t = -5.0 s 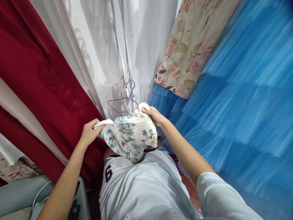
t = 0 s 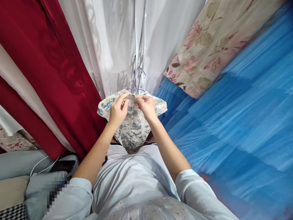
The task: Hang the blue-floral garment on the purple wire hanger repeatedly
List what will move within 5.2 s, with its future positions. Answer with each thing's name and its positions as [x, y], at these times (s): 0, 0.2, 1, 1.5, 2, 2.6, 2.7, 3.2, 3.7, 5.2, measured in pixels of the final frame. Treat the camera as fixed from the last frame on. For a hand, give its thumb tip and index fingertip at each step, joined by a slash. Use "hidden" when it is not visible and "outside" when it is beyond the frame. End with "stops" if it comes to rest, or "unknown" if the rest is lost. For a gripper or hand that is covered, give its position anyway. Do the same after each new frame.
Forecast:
blue-floral white garment: [133, 121] [134, 122] [145, 125] [153, 140] [146, 123] [135, 118] [136, 117] [135, 123] [142, 118] [138, 119]
purple wire hanger: [136, 90] [136, 90] [136, 90] [136, 90] [136, 90] [136, 90] [136, 90] [136, 90] [142, 89] [140, 89]
left hand: [129, 104]/[130, 98] [133, 96]/[134, 98] [137, 122]/[137, 123] [150, 143]/[154, 140] [141, 117]/[143, 112] [96, 105]/[101, 103] [98, 98]/[103, 96] [115, 91]/[115, 94] [123, 93]/[120, 96] [126, 93]/[126, 93]
right hand: [135, 97]/[136, 101] [133, 100]/[134, 104] [135, 136]/[134, 131] [158, 133]/[155, 132] [154, 96]/[154, 97] [153, 98]/[153, 98] [154, 97]/[153, 98] [163, 102]/[163, 105] [169, 89]/[170, 97] [165, 90]/[166, 96]

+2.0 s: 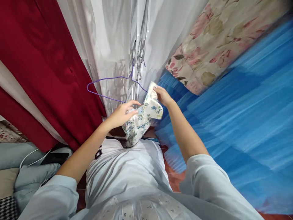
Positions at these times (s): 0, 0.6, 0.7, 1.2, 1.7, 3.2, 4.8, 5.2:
blue-floral white garment: [143, 117] [132, 112] [133, 111] [131, 117] [139, 112] [135, 113] [140, 112] [135, 118]
purple wire hanger: [125, 87] [125, 87] [125, 87] [125, 87] [139, 79] [138, 80] [156, 84] [139, 90]
left hand: [138, 111]/[141, 105] [89, 96]/[94, 94] [91, 88]/[97, 86] [110, 81]/[110, 84] [119, 83]/[116, 87] [123, 84]/[123, 84] [120, 96]/[125, 96] [110, 113]/[106, 107]
right hand: [153, 89]/[153, 90] [153, 90]/[152, 90] [153, 90]/[152, 90] [162, 95]/[162, 99] [171, 81]/[171, 90] [166, 82]/[166, 89] [186, 102]/[181, 104] [176, 98]/[171, 103]

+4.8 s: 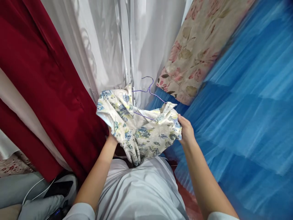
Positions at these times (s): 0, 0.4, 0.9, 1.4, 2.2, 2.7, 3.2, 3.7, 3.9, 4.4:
blue-floral white garment: [137, 128] [134, 135] [132, 132] [134, 131] [135, 126] [136, 129] [138, 130] [136, 129] [132, 131] [149, 154]
purple wire hanger: [146, 103] [134, 109] [134, 109] [134, 109] [134, 109] [134, 109] [134, 109] [134, 109] [134, 109] [125, 110]
left hand: [119, 117]/[123, 115] [111, 132]/[107, 127] [113, 138]/[112, 135] [136, 150]/[133, 146] [141, 135]/[141, 134] [113, 98]/[115, 100] [111, 116]/[107, 117] [103, 117]/[105, 115] [103, 118]/[105, 118] [142, 141]/[143, 140]
right hand: [176, 115]/[173, 116] [166, 112]/[163, 117] [130, 142]/[132, 145] [135, 145]/[136, 151] [138, 104]/[138, 109] [135, 119]/[137, 124] [140, 131]/[142, 136] [137, 135]/[138, 138] [143, 130]/[144, 128] [139, 126]/[147, 113]

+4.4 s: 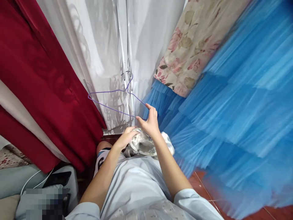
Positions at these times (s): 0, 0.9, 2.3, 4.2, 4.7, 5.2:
blue-floral white garment: [146, 144] [131, 132] [131, 122] [112, 126] [125, 124] [125, 125]
left hand: [139, 132]/[141, 131] [125, 126]/[130, 118] [100, 108]/[101, 107] unknown
right hand: [137, 117]/[145, 104] [124, 132]/[124, 127] [145, 105]/[143, 101] [147, 129]/[144, 134] [152, 127]/[149, 132] [132, 130]/[134, 135]

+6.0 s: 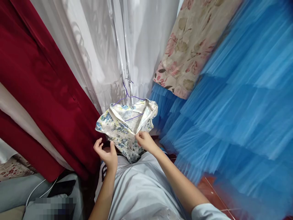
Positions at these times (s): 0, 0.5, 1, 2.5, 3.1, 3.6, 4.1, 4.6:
blue-floral white garment: [128, 128] [129, 127] [129, 126] [140, 144] [149, 142] [127, 130] [124, 125] [129, 128]
left hand: [115, 142]/[107, 138] [131, 140]/[131, 142] [124, 124]/[124, 118] [140, 125]/[142, 128] [145, 150]/[147, 142] [104, 124]/[102, 126] [95, 103]/[96, 101] [107, 101]/[107, 100]
right hand: [135, 136]/[138, 142] [133, 122]/[133, 125] [129, 105]/[130, 109] [140, 145]/[136, 140] [148, 124]/[145, 125] [137, 103]/[139, 107] [140, 105]/[137, 104] [153, 110]/[153, 115]

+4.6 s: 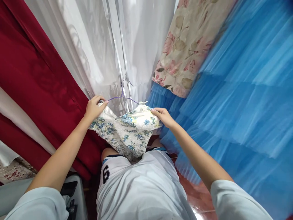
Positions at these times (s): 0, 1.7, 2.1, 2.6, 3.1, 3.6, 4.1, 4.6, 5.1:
blue-floral white garment: [128, 128] [132, 126] [131, 130] [131, 127] [134, 126] [134, 125] [136, 125] [137, 124] [134, 129]
purple wire hanger: [123, 100] [137, 100] [129, 106] stops
right hand: [152, 110]/[152, 115] [162, 106]/[158, 110] [156, 109]/[158, 113] [134, 133]/[136, 139] [137, 139]/[141, 145] [137, 142]/[141, 144] [137, 144]/[142, 146] [140, 144]/[143, 145] [132, 106]/[133, 107]

